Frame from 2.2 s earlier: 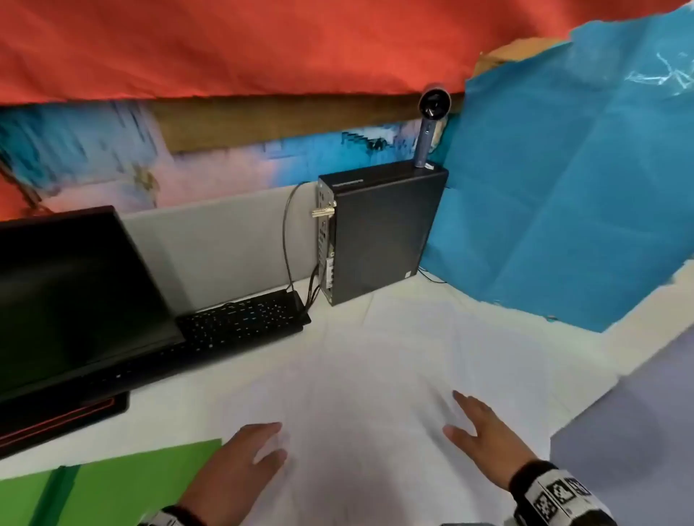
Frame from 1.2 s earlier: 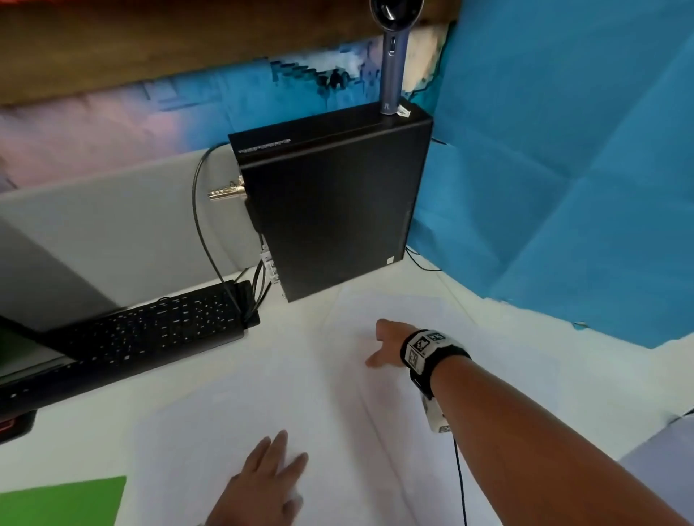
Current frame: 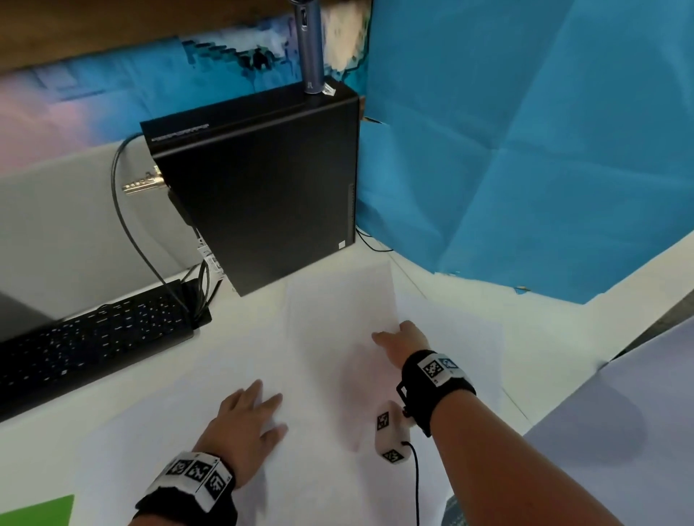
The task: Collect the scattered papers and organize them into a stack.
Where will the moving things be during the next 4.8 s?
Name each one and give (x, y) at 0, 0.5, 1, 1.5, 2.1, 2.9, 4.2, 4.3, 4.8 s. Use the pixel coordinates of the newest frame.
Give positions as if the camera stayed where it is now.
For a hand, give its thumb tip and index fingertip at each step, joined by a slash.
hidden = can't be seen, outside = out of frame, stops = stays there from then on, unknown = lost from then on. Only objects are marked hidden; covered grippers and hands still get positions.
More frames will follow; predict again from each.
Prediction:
stack of white paper sheets: (345, 349) (361, 350) (457, 387) (422, 370) (402, 385) (403, 343) (307, 367) (308, 369) (322, 398)
left hand: (284, 422)/(280, 389) (258, 421)/(256, 392) (311, 390)/(301, 374) (330, 367)/(328, 376) (326, 387)/(332, 385) (166, 466)/(169, 463) (208, 454)/(213, 446) (208, 455)/(213, 447) (194, 463)/(203, 456)
right hand: (375, 332)/(395, 334) (390, 367)/(391, 361) (500, 403)/(506, 403) (481, 372)/(485, 383) (460, 384)/(453, 375) (422, 355)/(420, 347) (309, 352)/(325, 334) (319, 354)/(333, 349) (332, 390)/(346, 364)

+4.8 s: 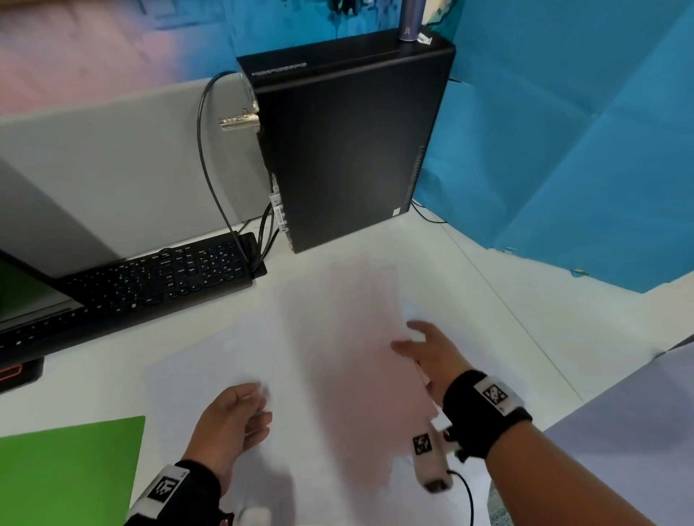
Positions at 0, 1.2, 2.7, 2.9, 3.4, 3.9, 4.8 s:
stack of white paper sheets: (352, 363) (398, 397) (390, 410) (417, 392) (435, 378) (426, 389) (442, 411)
left hand: (258, 398)/(265, 394) (304, 384)/(305, 405) (353, 420)/(352, 387) (361, 409)/(363, 379) (353, 452)/(353, 443) (347, 457)/(353, 437) (246, 371)/(232, 370)
right hand: (391, 346)/(402, 324) (442, 424)/(439, 405) (455, 421)/(438, 404) (481, 408)/(465, 391) (481, 338)/(485, 332) (463, 360)/(461, 349) (494, 400)/(488, 384)

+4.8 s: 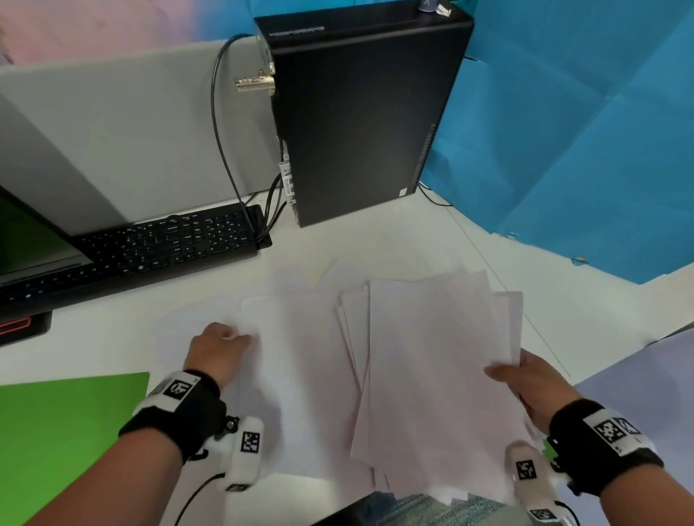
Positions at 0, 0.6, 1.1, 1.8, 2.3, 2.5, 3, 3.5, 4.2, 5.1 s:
stack of white paper sheets: (436, 385) (428, 386) (430, 386) (463, 395) (437, 394) (461, 393) (461, 389) (471, 390) (562, 391) (556, 398)
left hand: (248, 336)/(235, 335) (296, 333)/(283, 294) (286, 335)/(290, 313) (248, 349)/(255, 342) (366, 368)/(353, 371) (324, 343)/(309, 344) (328, 336)/(319, 354) (330, 386)/(338, 376) (329, 302)/(343, 283) (375, 361)/(358, 311)
right hand: (487, 376)/(482, 362) (475, 380)/(475, 376) (479, 382)/(476, 374) (503, 405)/(503, 396) (474, 409)/(473, 396) (501, 408)/(504, 403) (502, 411)/(502, 411) (511, 406)/(514, 410) (617, 424)/(613, 411) (606, 429)/(602, 416)

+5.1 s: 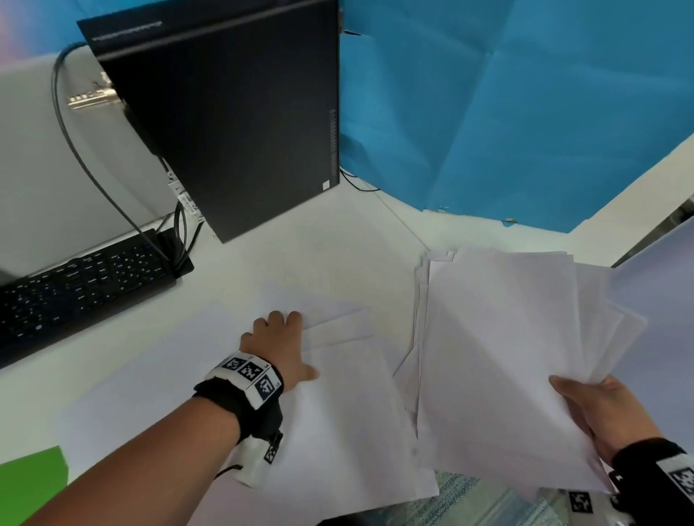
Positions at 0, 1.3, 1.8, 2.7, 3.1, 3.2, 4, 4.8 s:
stack of white paper sheets: (504, 363) (488, 360) (479, 366) (463, 375) (443, 384) (438, 384) (435, 373) (420, 370)
left hand: (319, 370)/(296, 321) (246, 364)/(233, 347) unknown
right hand: (552, 384)/(547, 372) (535, 379)/(531, 372) unknown

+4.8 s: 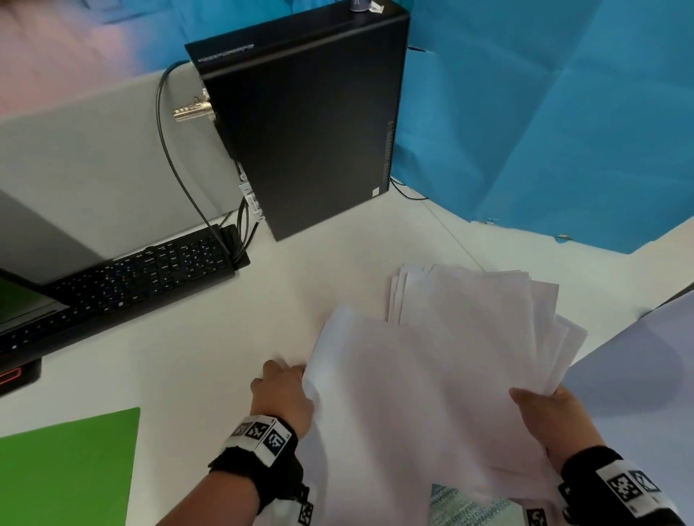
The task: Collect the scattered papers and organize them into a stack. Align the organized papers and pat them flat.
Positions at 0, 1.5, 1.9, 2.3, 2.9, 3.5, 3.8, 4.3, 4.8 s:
stack of white paper sheets: (461, 380) (410, 354) (395, 354) (357, 342) (303, 365) (309, 358) (315, 382) (319, 367) (316, 364)
left hand: (302, 397)/(308, 381) (343, 321)/(355, 293) (316, 315)/(293, 303) (307, 379)/(311, 368) (236, 402)/(235, 391) (237, 383)/(240, 374) (241, 408)/(244, 394) (245, 374)/(243, 363) (226, 367)/(225, 368)
right hand: (510, 393)/(509, 387) (440, 345)/(436, 338) (431, 358)/(422, 353) (365, 379)/(360, 371) (398, 356)/(399, 354) (396, 362)/(402, 366) (401, 377)/(409, 381) (398, 355)/(407, 326) (414, 340)/(400, 311)

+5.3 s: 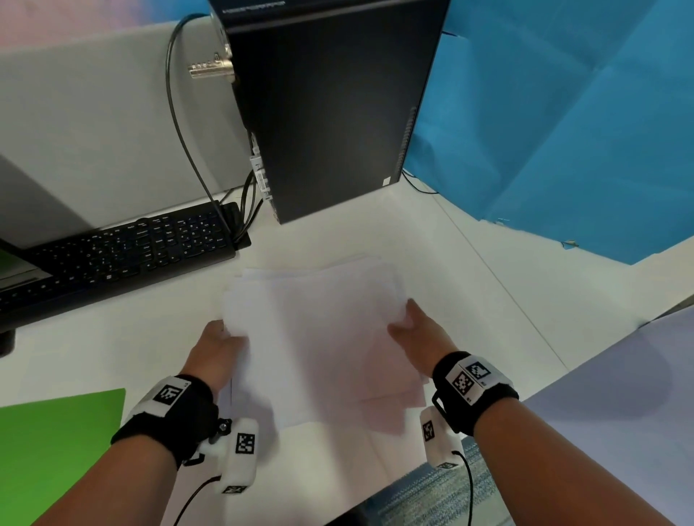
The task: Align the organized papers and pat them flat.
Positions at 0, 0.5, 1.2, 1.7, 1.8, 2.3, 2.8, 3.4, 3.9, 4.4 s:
stack of white paper sheets: (320, 343) (320, 351) (322, 357) (323, 344) (323, 342) (346, 371) (331, 276) (336, 261) (334, 268) (330, 273)
left hand: (239, 341)/(243, 331) (256, 362)/(255, 353) (239, 387)/(237, 386) (247, 358)/(253, 341) (248, 351)/(255, 328) (248, 343)/(257, 351) (247, 318)/(252, 293) (240, 294)/(236, 261) (242, 297)/(236, 264) (238, 311)/(236, 276)
right hand: (393, 323)/(410, 298) (391, 337)/(410, 321) (415, 349)/(402, 317) (410, 333)/(398, 322) (407, 326)/(396, 314) (421, 353)/(415, 338) (421, 301)/(412, 286) (419, 289)/(412, 275) (416, 292)/(409, 273) (417, 285)/(416, 261)

